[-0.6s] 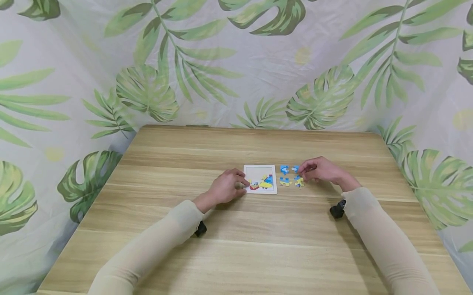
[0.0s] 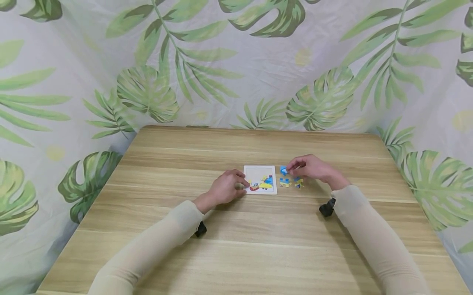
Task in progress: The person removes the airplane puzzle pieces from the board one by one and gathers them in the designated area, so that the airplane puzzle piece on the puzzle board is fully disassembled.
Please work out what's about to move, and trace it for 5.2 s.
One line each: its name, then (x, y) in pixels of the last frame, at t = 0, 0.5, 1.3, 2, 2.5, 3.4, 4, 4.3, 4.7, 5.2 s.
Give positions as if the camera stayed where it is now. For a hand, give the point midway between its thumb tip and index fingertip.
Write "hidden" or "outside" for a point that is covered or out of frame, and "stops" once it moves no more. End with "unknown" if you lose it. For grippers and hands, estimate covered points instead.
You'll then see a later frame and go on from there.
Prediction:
blue puzzle piece with yellow tab: (268, 179) (268, 179) (268, 180) (268, 179) (268, 178) (267, 179) (271, 177) (276, 177) (283, 175) (292, 175)
right hand: (279, 171) (270, 170) (261, 173) (261, 174) (260, 173) (259, 174) (264, 171) (268, 170) (275, 169) (284, 169)

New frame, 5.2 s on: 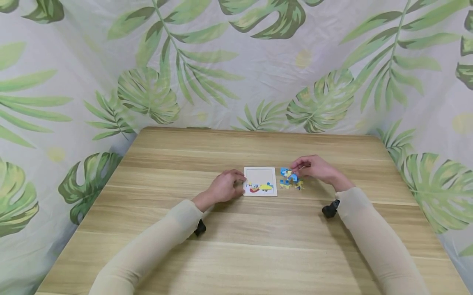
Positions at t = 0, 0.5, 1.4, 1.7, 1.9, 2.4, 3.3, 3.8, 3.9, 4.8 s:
blue puzzle piece with yellow tab: (292, 176) (302, 177) (314, 182) stops
right hand: (284, 171) (295, 171) (307, 175) (307, 178) (306, 179) (307, 179) (291, 173) (277, 172) (275, 172) (255, 176)

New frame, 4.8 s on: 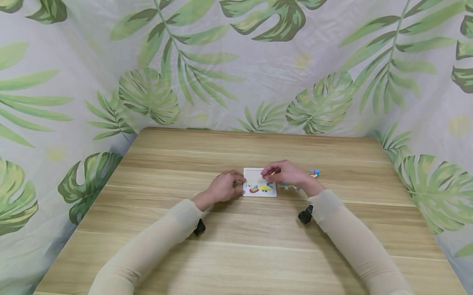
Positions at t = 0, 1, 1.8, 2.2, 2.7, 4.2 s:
right hand: (255, 176) (242, 182) stops

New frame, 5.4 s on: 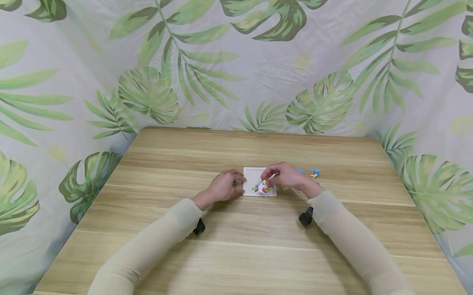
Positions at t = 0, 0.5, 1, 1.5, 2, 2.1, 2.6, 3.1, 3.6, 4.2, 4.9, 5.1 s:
white and red corner puzzle piece: (263, 188) (274, 192) (282, 197) stops
right hand: (255, 181) (265, 184) (272, 189) (274, 192) (275, 190) (274, 189) (265, 184) (256, 185) (252, 186) stops

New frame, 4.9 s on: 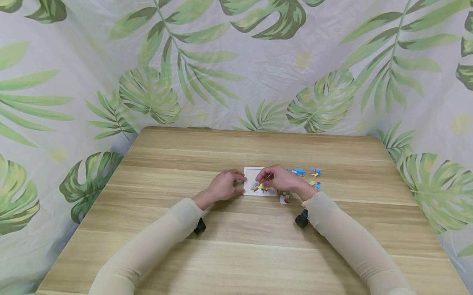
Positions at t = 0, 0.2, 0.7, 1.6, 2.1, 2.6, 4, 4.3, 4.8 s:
yellow, red and white edge puzzle piece: (259, 188) (258, 187) (259, 188) (266, 187) (279, 188) (291, 192) (300, 198) stops
right hand: (251, 183) (251, 183) (250, 183) (258, 179) (271, 180) (282, 184) (292, 191) (290, 189) (277, 182)

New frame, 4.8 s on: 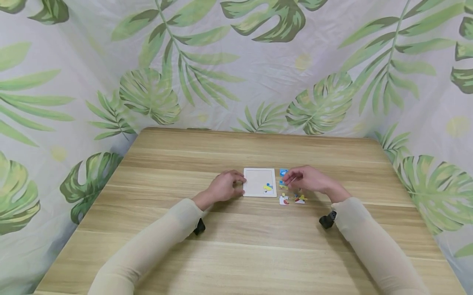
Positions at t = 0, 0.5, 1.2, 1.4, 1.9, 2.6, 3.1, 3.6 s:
right hand: (277, 183) (266, 182) (260, 183) (259, 183) (259, 181) (259, 182) (259, 183) (262, 181)

